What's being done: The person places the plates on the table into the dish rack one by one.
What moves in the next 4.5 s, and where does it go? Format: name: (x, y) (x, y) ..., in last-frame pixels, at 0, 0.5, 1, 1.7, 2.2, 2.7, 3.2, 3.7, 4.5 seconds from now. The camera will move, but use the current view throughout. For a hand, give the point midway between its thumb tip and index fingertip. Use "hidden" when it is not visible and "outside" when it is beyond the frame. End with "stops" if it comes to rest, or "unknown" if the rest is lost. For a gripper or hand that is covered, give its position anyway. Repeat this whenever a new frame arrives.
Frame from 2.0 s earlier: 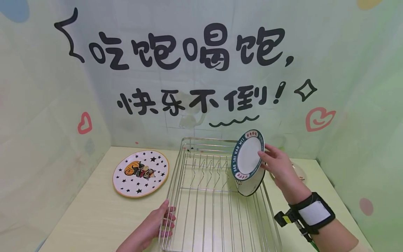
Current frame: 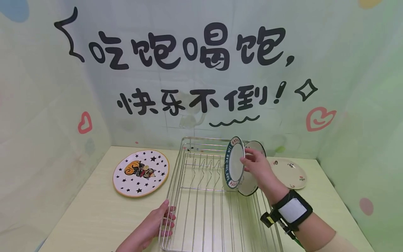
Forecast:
right hand: (238, 153) (235, 157) (236, 158) (238, 161) (252, 160) (271, 173) (262, 194) (255, 201) (254, 202)

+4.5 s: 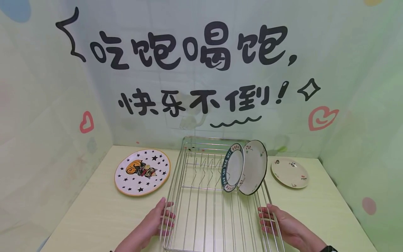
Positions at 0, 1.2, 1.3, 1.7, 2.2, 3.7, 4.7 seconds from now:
left hand: (168, 197) (122, 180) (120, 178) (120, 172) (118, 178) (122, 182) (121, 185)

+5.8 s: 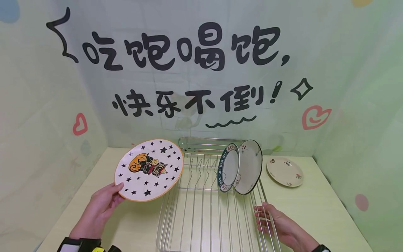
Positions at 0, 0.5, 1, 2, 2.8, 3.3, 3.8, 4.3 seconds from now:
orange-rimmed plate with cat and stars: (149, 170) (167, 179) (189, 203) (208, 223) (207, 221) (207, 218) (208, 216) (214, 218)
left hand: (125, 180) (140, 183) (159, 196) (174, 214) (173, 212) (172, 210) (174, 209) (179, 212)
right hand: (252, 203) (252, 203) (252, 203) (256, 200) (253, 196) (236, 208) (238, 207) (241, 203)

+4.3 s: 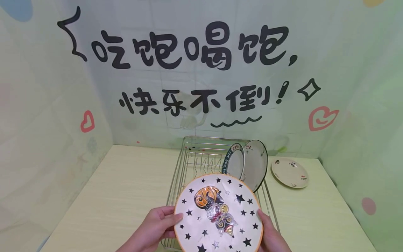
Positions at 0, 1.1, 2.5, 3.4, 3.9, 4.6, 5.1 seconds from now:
orange-rimmed plate with cat and stars: (219, 216) (226, 212) (256, 177) (245, 154) (236, 151) stops
left hand: (184, 209) (180, 200) (170, 203) stops
right hand: (245, 203) (255, 194) (283, 161) (262, 140) (251, 135) (245, 132) (244, 132)

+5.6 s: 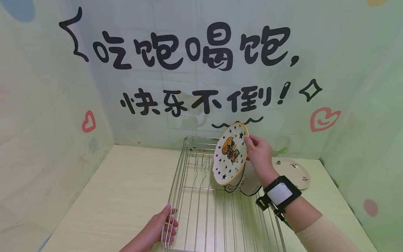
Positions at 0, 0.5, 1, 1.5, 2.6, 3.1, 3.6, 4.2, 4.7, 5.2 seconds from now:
orange-rimmed plate with cat and stars: (230, 153) (226, 153) (222, 155) (219, 159) (218, 162) stops
right hand: (241, 135) (232, 134) (226, 135) (223, 139) (222, 145) (222, 145) (223, 140) (254, 139) (276, 152) (291, 175)

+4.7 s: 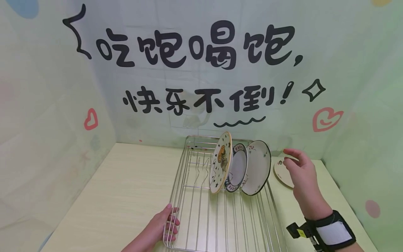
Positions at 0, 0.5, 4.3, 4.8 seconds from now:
right hand: (279, 152) (293, 175) (301, 187) unknown

